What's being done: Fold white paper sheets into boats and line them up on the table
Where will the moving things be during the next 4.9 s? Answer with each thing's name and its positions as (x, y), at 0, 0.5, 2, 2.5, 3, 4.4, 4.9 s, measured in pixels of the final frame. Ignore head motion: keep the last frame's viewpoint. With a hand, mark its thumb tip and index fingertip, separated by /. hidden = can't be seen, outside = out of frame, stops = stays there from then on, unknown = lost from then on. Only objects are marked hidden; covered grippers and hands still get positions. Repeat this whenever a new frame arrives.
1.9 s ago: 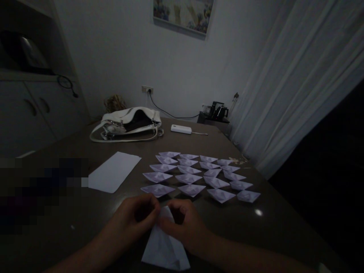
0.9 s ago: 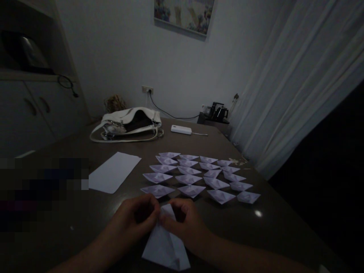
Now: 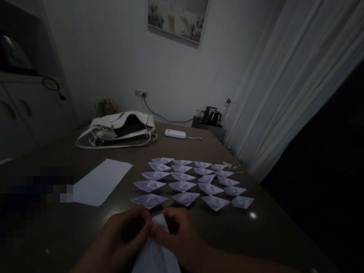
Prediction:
partly folded white paper: (156, 253) (157, 248) (159, 240) (159, 242) (159, 241) (157, 254) (159, 248)
right hand: (150, 231)/(158, 219) (151, 227)/(158, 217) (151, 227)/(156, 217) (149, 234)/(155, 220) (150, 227)/(153, 221) (150, 227)/(155, 225) (152, 222)/(154, 215)

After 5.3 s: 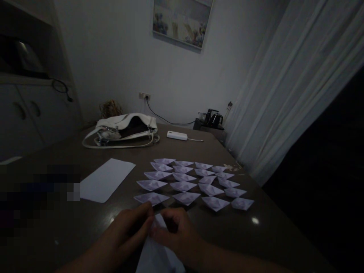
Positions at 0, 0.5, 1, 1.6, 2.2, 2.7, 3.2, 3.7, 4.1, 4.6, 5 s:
partly folded white paper: (159, 252) (162, 245) (160, 253) (154, 240) (153, 238) (148, 214) (144, 206) (147, 211) (159, 211) (161, 208) (166, 203)
left hand: (156, 220)/(154, 230) (156, 221)/(153, 232) (156, 219)/(151, 229) (149, 206)/(146, 214) (154, 213)/(152, 219) (141, 192)/(137, 210) (142, 191)/(139, 199) (147, 221)/(148, 224) (146, 217)/(156, 217) (149, 217)/(153, 214) (155, 215)/(151, 226)
right hand: (149, 231)/(153, 225) (154, 221)/(156, 218) (150, 225)/(152, 228) unknown

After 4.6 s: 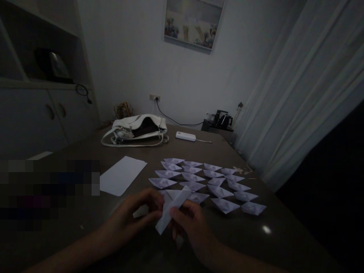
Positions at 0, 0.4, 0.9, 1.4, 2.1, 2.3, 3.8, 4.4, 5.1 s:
partly folded white paper: (172, 204) (177, 200) (177, 200) (179, 200) (180, 199) (179, 201) (171, 200) (176, 198) (172, 200)
left hand: (162, 212)/(165, 210) (167, 210)/(163, 220) (169, 216)/(165, 222) (171, 218)/(164, 224) (169, 216)/(162, 222) (168, 217)/(162, 224) (165, 217)/(158, 225) (170, 221)/(165, 231) (167, 218)/(165, 225)
right hand: (170, 208)/(167, 215) (173, 203)/(172, 208) (167, 214)/(170, 207) (168, 212)/(174, 206) (164, 218)/(167, 214) (165, 216)/(169, 215) (160, 220)/(160, 226) (163, 216)/(166, 220) (161, 224)/(162, 225)

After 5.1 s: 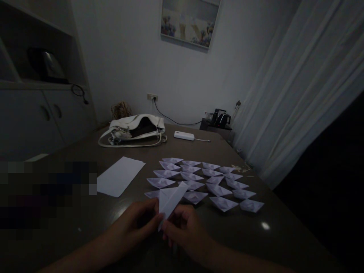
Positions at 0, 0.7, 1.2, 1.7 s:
partly folded white paper: (170, 200) (168, 202) (153, 233) (155, 231)
left hand: (165, 218)/(163, 225) (166, 218)/(167, 224) (163, 207)/(162, 207) (163, 210)/(162, 207)
right hand: (159, 224)/(161, 225) (159, 226)/(158, 226) (156, 258)/(161, 256) (162, 218)/(161, 232)

